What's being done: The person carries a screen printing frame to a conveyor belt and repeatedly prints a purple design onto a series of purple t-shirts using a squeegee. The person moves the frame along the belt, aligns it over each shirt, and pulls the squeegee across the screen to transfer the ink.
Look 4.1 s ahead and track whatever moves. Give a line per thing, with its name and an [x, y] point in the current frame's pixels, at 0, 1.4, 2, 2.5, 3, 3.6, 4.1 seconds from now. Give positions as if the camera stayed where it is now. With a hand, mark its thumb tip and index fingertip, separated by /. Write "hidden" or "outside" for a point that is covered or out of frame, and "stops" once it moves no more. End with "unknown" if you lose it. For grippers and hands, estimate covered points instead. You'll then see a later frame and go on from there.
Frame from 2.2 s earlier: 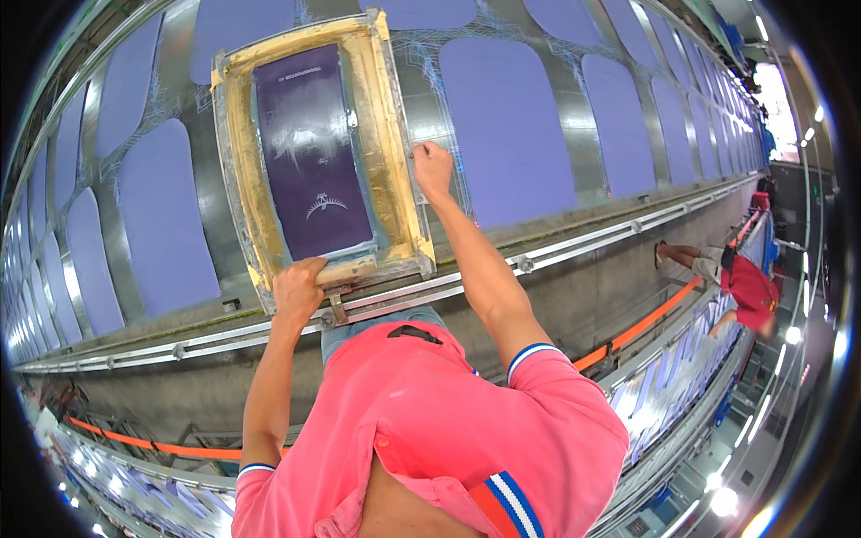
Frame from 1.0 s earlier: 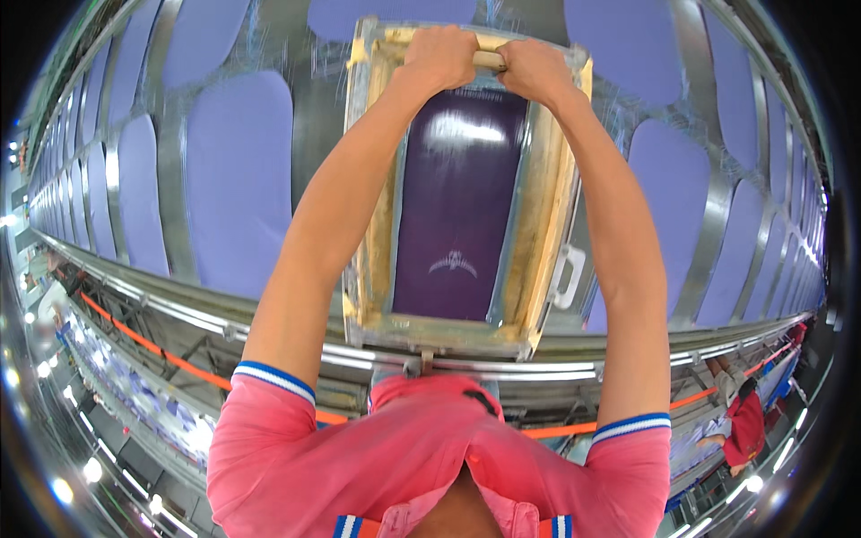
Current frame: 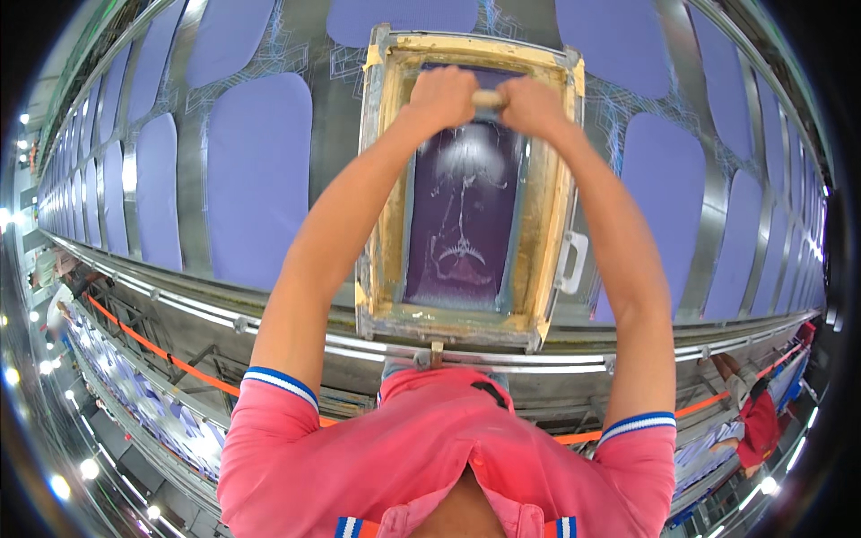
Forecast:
wooden screen printing frame with purple mesh: [467, 188] [473, 204] [283, 191] stops
wooden-handled squeegee: [484, 100] [447, 313] [285, 291] [284, 296] [286, 159] [299, 89] [290, 281]
left hand: [458, 103]/[466, 95] [419, 320]/[434, 306] [267, 295]/[277, 283] [265, 297]/[273, 287] [276, 169]/[276, 154] [282, 97]/[289, 90] [278, 281]/[283, 274]
right hand: [509, 111]/[502, 106] [564, 224]/[557, 228] [375, 202]/[380, 206] [377, 195]/[381, 197] [375, 192]/[393, 187] [314, 99]/[318, 92] [303, 283]/[303, 277]

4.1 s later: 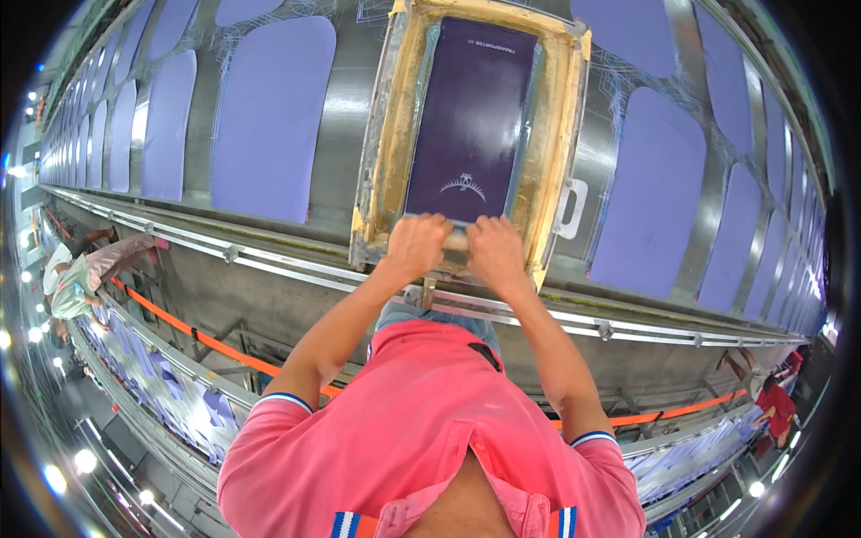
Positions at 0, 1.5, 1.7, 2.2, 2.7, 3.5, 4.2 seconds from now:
wooden screen printing frame with purple mesh: [472, 128] [472, 128] [460, 135] [484, 114] [476, 118] [466, 126] [472, 115]
wooden-handled squeegee: [456, 238] [455, 253] [450, 246] [461, 248] [449, 255] [438, 261] [513, 12]
left hand: [437, 236]/[445, 229] [434, 251]/[446, 239] [431, 250]/[442, 236] [433, 250]/[451, 232] [424, 260]/[439, 241] [412, 265]/[425, 250] [489, 11]/[494, 10]
right hand: [477, 241]/[475, 235] [465, 260]/[471, 242] [551, 180]/[571, 169] [604, 170]/[595, 188] [594, 176]/[585, 191] [589, 165]/[582, 180] [537, 21]/[554, 9]

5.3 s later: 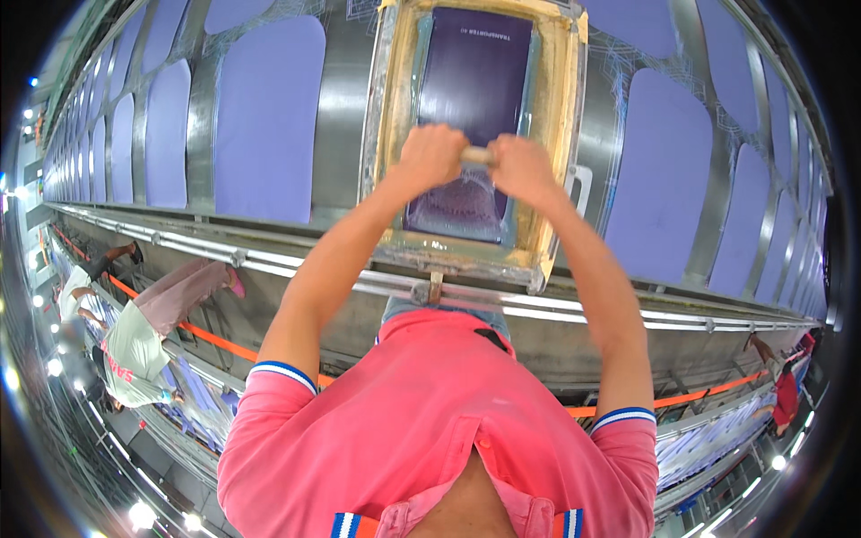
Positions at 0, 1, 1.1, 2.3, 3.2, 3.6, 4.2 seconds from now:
wooden screen printing frame with purple mesh: [472, 124] [472, 124] [472, 124] [287, 106] [294, 113] stops
wooden-handled squeegee: [475, 156] [460, 233] [458, 242] [274, 188] [316, 198] [275, 230] [303, 23]
left hand: [449, 154]/[458, 153] [436, 228]/[451, 218] [436, 234]/[450, 224] [257, 193]/[268, 177] [300, 177]/[306, 178] [259, 229]/[269, 215] [284, 30]/[294, 21]
right hand: [500, 164]/[497, 159] [479, 240]/[481, 230] [477, 246]/[479, 233] [390, 126]/[391, 146] [383, 127]/[391, 137] [386, 119]/[396, 128] [318, 35]/[340, 21]

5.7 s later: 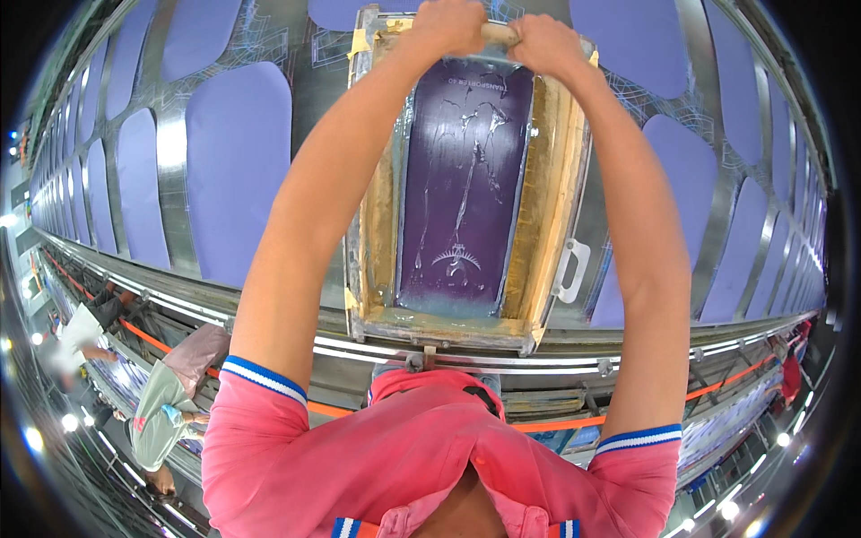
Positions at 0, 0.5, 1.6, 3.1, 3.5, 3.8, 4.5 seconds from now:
wooden screen printing frame with purple mesh: [465, 182] [465, 182] [314, 160] [287, 174] stops
wooden-handled squeegee: [495, 34] [461, 223] [315, 294] [299, 21] [285, 143] [285, 296] [310, 16]
left hand: [472, 35]/[478, 29] [435, 225]/[450, 214] [294, 298]/[307, 281] [278, 30]/[294, 22] [262, 148]/[275, 139] [269, 291]/[282, 280] [282, 28]/[300, 19]
right hand: [520, 53]/[514, 43] [487, 226]/[483, 220] [454, 193]/[456, 201] [303, 33]/[315, 15] [306, 145]/[307, 141] [302, 297]/[301, 289] [332, 20]/[336, 17]

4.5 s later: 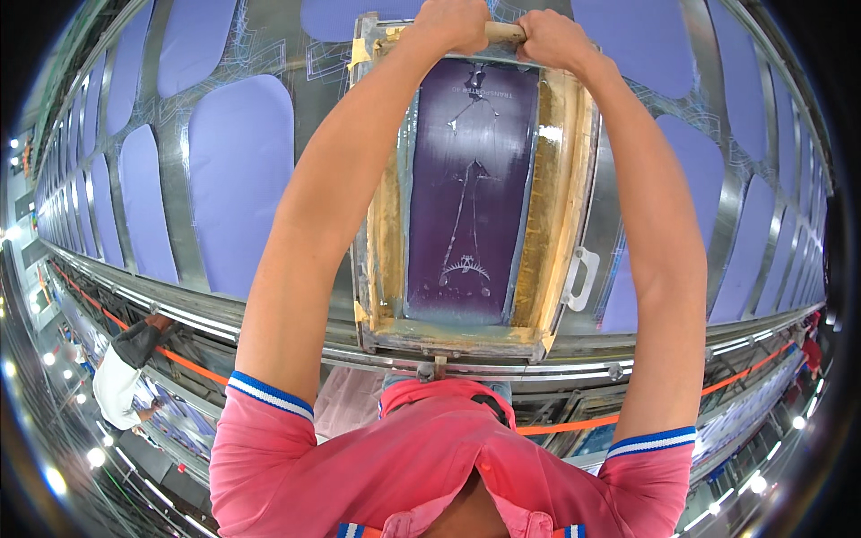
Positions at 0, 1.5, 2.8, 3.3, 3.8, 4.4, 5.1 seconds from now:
wooden screen printing frame with purple mesh: [472, 192] [356, 180] [249, 190] stops
wooden-handled squeegee: [499, 32] [367, 308] [250, 124] [257, 71] [263, 295] [259, 56] [265, 297]
left hand: [468, 36]/[480, 30] [345, 313]/[358, 296] [234, 132]/[245, 119] [240, 83]/[250, 76] [250, 292]/[258, 285] [241, 68]/[249, 63] [252, 296]/[258, 290]
right hand: [530, 48]/[524, 43] [506, 212]/[508, 207] [274, 131]/[294, 112] [274, 76]/[277, 71] [275, 298]/[274, 292] [275, 60]/[278, 53] [274, 303]/[273, 290]

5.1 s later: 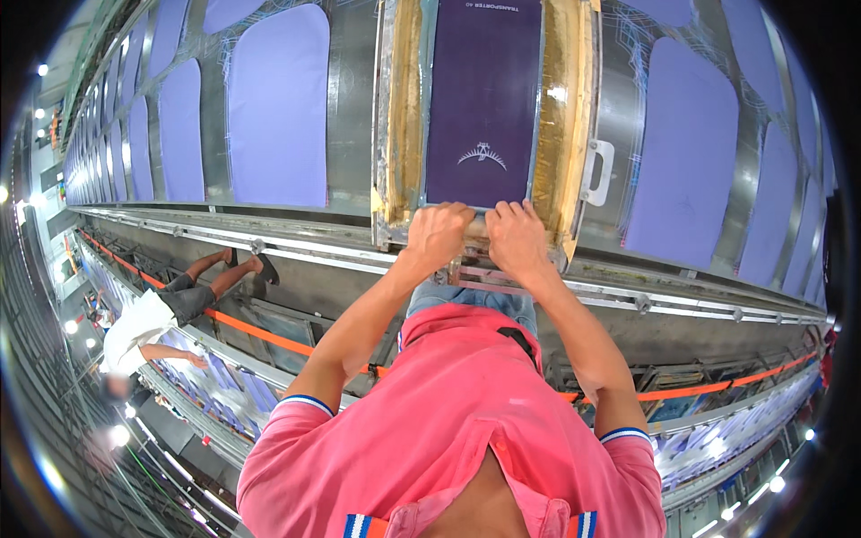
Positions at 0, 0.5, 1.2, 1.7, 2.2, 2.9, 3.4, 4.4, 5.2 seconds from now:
wooden screen printing frame with purple mesh: [484, 98] [473, 105] [293, 95] [294, 95] [294, 95] [294, 95] [294, 95] [294, 95] [249, 106]
wooden-handled squeegee: [476, 226] [470, 234] [290, 205] [292, 172] outside [293, 168] [301, 61] [294, 197] [252, 200]
left hand: [456, 225]/[465, 218] [450, 237]/[465, 222] [276, 206]/[286, 193] [283, 174]/[286, 162] outside [280, 169]/[286, 166] [282, 70]/[292, 67] [282, 197]/[291, 188] [238, 204]/[247, 194]
right hand: [491, 233]/[492, 217] [610, 127]/[609, 135] [400, 95]/[409, 107] [405, 95]/[417, 99] outside [305, 163]/[305, 161] [310, 61]/[314, 59] [300, 195]/[305, 188] [309, 110]/[322, 122]

